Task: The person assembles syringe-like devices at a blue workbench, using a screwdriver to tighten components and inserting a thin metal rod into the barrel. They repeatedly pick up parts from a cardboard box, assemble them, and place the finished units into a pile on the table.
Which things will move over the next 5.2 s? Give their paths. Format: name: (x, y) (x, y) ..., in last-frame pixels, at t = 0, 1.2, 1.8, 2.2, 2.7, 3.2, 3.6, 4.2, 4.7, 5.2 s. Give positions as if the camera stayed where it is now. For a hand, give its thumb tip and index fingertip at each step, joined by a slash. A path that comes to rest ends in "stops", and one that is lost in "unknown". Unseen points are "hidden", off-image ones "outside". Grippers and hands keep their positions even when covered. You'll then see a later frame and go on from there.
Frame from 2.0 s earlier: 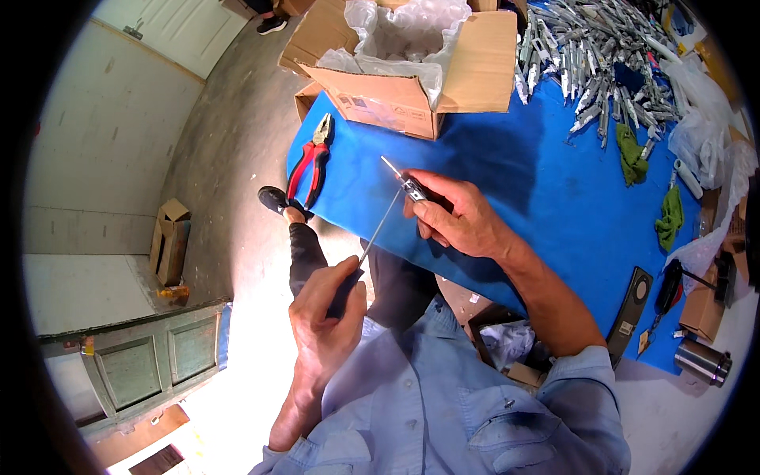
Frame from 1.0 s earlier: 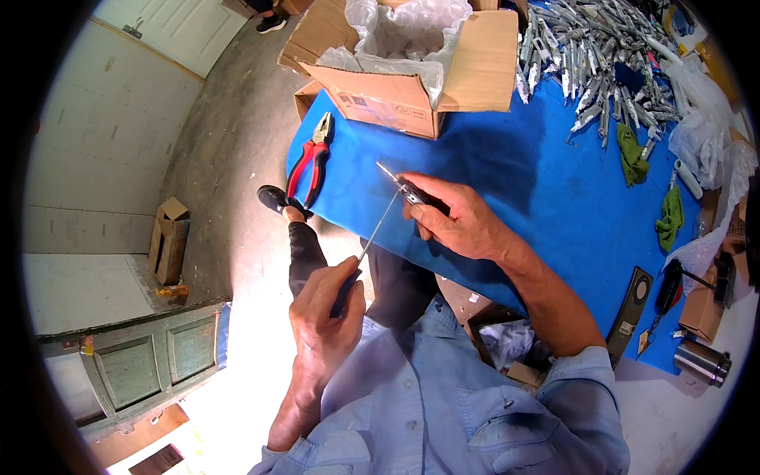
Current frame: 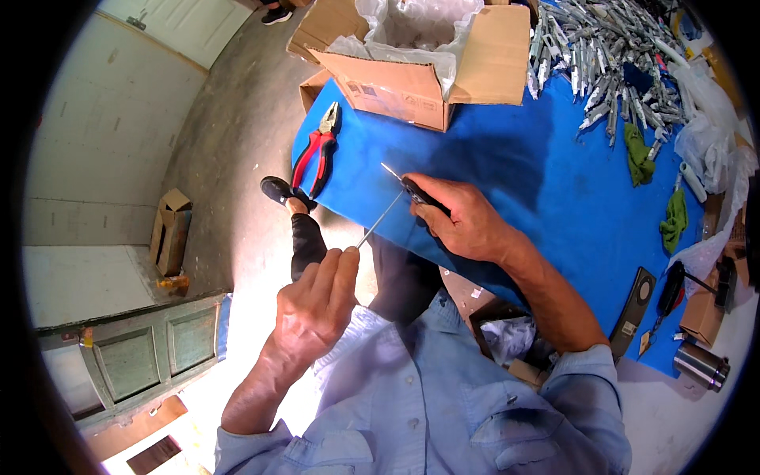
left hand: (339, 277)/(351, 250) (347, 252)/(344, 248) (344, 261)/(340, 240) (341, 246)/(351, 252) (341, 260)/(340, 240) (349, 268)/(343, 246) (339, 255)/(342, 238) (340, 266)/(339, 241) (344, 273)/(340, 248) (344, 264)/(338, 247)

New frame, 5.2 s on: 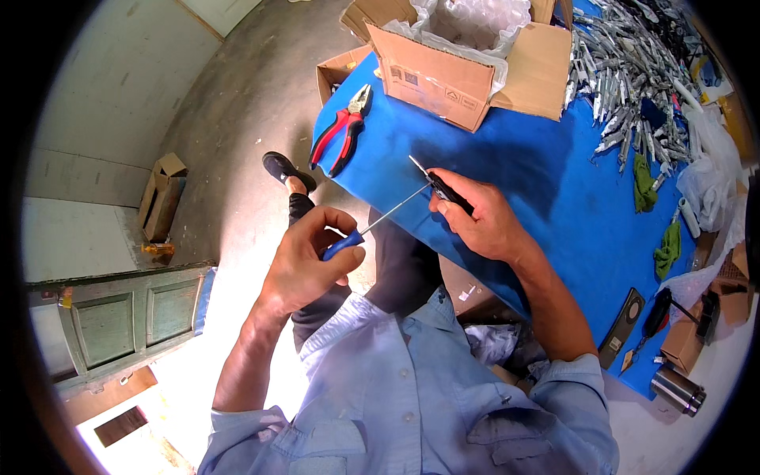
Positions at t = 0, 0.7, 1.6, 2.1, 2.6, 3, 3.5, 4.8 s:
blue-handled screwdriver: (368, 228) (374, 230) (371, 233) (378, 237) stops
left hand: (357, 248)/(351, 230) (362, 255)/(359, 233) (359, 258)/(359, 229) (372, 262)/(367, 239) (353, 245)/(363, 239) (360, 252)/(363, 240) (364, 255)/(363, 238) (370, 250)/(376, 246)

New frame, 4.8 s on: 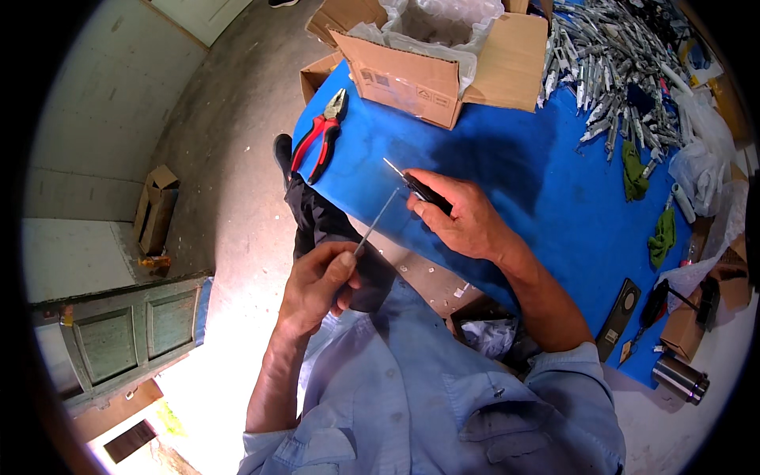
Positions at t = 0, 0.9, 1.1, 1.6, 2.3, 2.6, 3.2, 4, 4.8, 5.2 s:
blue-handled screwdriver: (361, 243) (385, 177) (386, 174) (369, 230) (378, 249) (377, 249) (365, 252) (368, 248) (374, 250) (375, 252)
black syringe-like device with metal tip: (418, 188) (417, 189) (418, 188) (436, 178) (432, 187) stops
left hand: (352, 254)/(359, 250) (398, 186)/(390, 190) (399, 184)/(392, 190) (368, 267)/(364, 231) (363, 284)/(369, 253) (362, 285)/(369, 254) (352, 281)/(354, 256) (357, 269)/(357, 253) (361, 253)/(374, 255) (375, 265)/(372, 255)
right hand: (419, 204)/(407, 177) (427, 205)/(410, 186) (427, 202)/(405, 177) (429, 188)/(413, 174) (422, 196)/(427, 193) (421, 197)/(427, 194) (417, 203)/(424, 196) (419, 201)/(424, 193) (426, 203)/(419, 185) (428, 202)/(420, 186)

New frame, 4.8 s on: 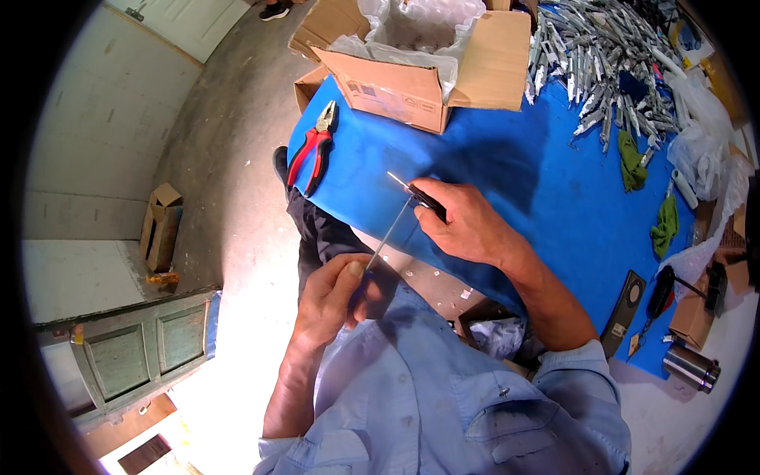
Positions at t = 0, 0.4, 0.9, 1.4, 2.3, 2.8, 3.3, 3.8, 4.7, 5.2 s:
blue-handled screwdriver: (373, 259) (374, 260) (373, 258) (387, 198) (328, 17) (308, 129) (378, 250) (374, 250) (371, 249) (363, 243)
black syringe-like device with metal tip: (422, 197) (423, 196) (423, 196) (426, 193) (424, 190) (428, 183) (423, 189) (421, 193) stops
left hand: (359, 263)/(373, 264) (374, 273)/(372, 264) (353, 257)/(379, 268) (401, 218)/(392, 209) (356, 42)/(341, 48) (312, 150)/(313, 127) (370, 286)/(369, 249) (366, 286)/(369, 253) (360, 282)/(369, 257) (340, 289)/(358, 249)
right hand: (421, 209)/(413, 192) (423, 208)/(414, 193) (421, 208)/(417, 196) (427, 205)/(416, 191) (426, 206)/(411, 180) (431, 193)/(413, 194) (428, 203)/(407, 181) (424, 208)/(405, 180) stops

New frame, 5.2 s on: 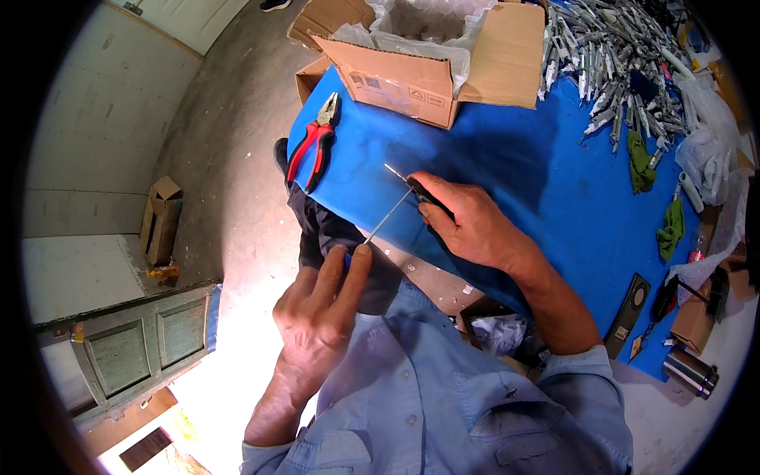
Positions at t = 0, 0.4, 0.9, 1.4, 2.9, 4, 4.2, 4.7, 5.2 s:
left hand: (342, 289)/(361, 249) (343, 284)/(361, 245) (354, 267)/(357, 243) (354, 266)/(351, 249) (354, 265)/(350, 252) (356, 259)/(354, 243) (358, 269)/(348, 245) (364, 269)/(358, 248) (350, 259)/(354, 245)

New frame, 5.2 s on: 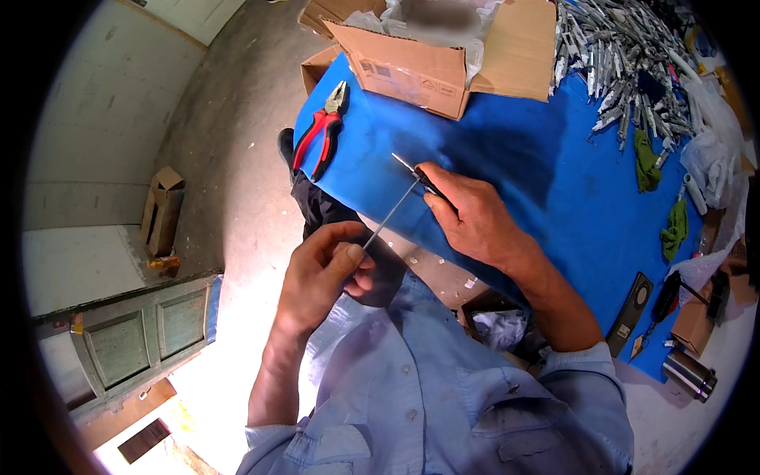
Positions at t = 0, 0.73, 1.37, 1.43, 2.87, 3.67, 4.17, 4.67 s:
blue-handled screwdriver: (368, 243) (364, 243) (366, 242) (367, 243) (369, 243) (375, 240) (365, 239) (390, 174)
left hand: (355, 250)/(359, 236) (348, 248)/(355, 232) (356, 257)/(350, 234) (353, 249)/(357, 237) (365, 251)/(366, 235) (366, 243)/(372, 234) (361, 248)/(370, 237) (400, 192)/(396, 186)

